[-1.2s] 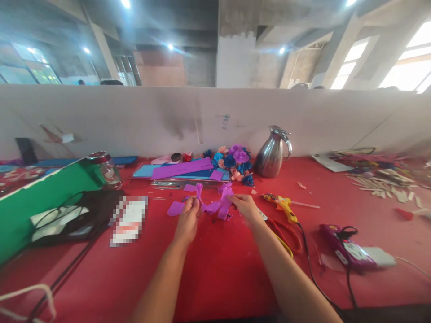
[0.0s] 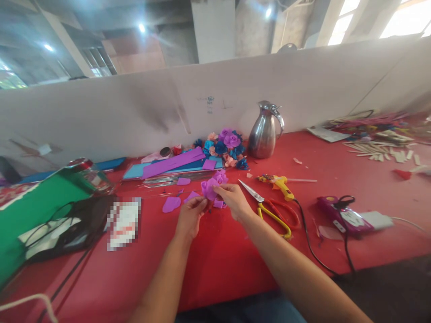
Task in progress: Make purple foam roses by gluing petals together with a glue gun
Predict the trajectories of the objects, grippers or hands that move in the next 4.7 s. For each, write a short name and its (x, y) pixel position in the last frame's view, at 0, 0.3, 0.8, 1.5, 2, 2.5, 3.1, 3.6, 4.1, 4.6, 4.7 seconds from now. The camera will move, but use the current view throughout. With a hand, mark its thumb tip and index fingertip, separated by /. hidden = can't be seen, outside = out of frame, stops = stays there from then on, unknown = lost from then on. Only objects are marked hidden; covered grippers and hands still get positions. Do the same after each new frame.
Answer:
right hand: (212, 185)/(216, 198) (212, 186)/(215, 199) (211, 187)/(214, 198) (215, 183)/(212, 187) (207, 198)/(206, 199) (205, 196)/(205, 199) (207, 196)/(206, 194) (211, 193)/(211, 189) (203, 196)/(205, 195) (209, 195)/(209, 198) (209, 195)/(209, 198)

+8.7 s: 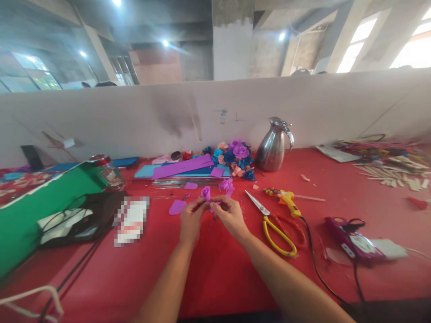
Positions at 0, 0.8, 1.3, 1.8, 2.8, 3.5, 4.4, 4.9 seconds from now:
left hand: (210, 203)/(210, 197) (210, 203)/(212, 198) (211, 205)/(212, 201) (212, 205)/(214, 205) (214, 205)/(213, 204) (214, 207)/(214, 209) (213, 207)/(212, 206) (212, 204)/(211, 202)

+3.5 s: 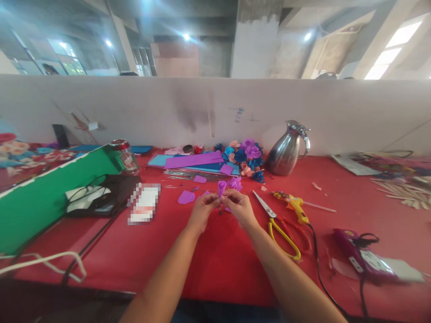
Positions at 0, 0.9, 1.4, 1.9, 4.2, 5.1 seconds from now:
yellow hot glue gun: (295, 204) (295, 204) (295, 204) (295, 204) (280, 189) (271, 187)
purple foam rosebud: (222, 188) (221, 190) (221, 185) (225, 188) (185, 178) (202, 188)
left hand: (223, 200)/(222, 202) (222, 200)/(221, 200) (221, 198)/(219, 196) (224, 202)/(224, 201) (189, 186)/(187, 189) unknown
right hand: (221, 198)/(221, 197) (221, 198)/(219, 198) (222, 194)/(220, 192) (223, 199)/(223, 200) (268, 192)/(272, 190) (260, 194)/(265, 191)

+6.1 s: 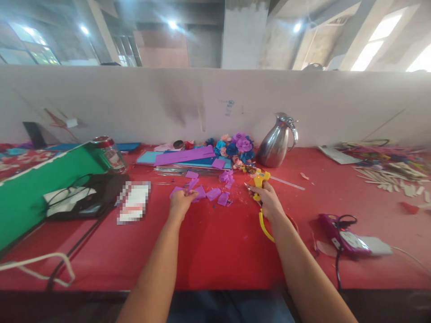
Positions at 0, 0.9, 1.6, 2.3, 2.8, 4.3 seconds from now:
yellow hot glue gun: (259, 180) (259, 180) (260, 179) (283, 190) stops
purple foam rosebud: (193, 184) (210, 185) (214, 189) (201, 183) (190, 177) (191, 179)
purple foam petal: hidden hidden hidden (224, 199) (215, 193) (215, 192)
left hand: (198, 192)/(196, 194) (207, 193)/(207, 191) (209, 196)/(209, 194) unknown

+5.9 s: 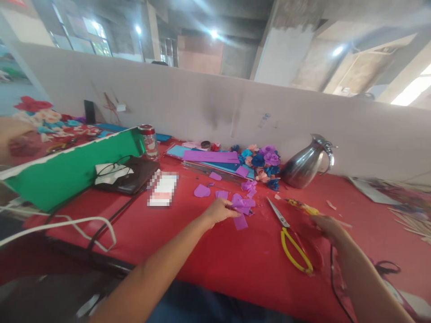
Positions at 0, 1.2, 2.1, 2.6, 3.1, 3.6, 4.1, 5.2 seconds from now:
yellow hot glue gun: (310, 212) (279, 226) (262, 227) (268, 224) (267, 225) (297, 206) (304, 205) (304, 205)
purple foam rosebud: (243, 205) (229, 209) (230, 211) (231, 210) (231, 209) (232, 208) (243, 193) (236, 180)
purple foam petal: (240, 223) (232, 221) (232, 219) (233, 222) (232, 220) (233, 220) (240, 210) (251, 192)
left hand: (242, 216)/(240, 216) (233, 214)/(226, 214) (233, 215)/(225, 214) (233, 214)/(224, 213) (234, 214)/(223, 213) (235, 214)/(227, 214) (239, 203)/(237, 204) (235, 186)/(233, 190)
right hand: (307, 216)/(315, 220) (278, 235)/(275, 239) (261, 236)/(258, 235) (264, 233)/(263, 236) (265, 233)/(267, 241) (292, 209)/(292, 219) (265, 202)/(262, 198) (255, 189)/(253, 193)

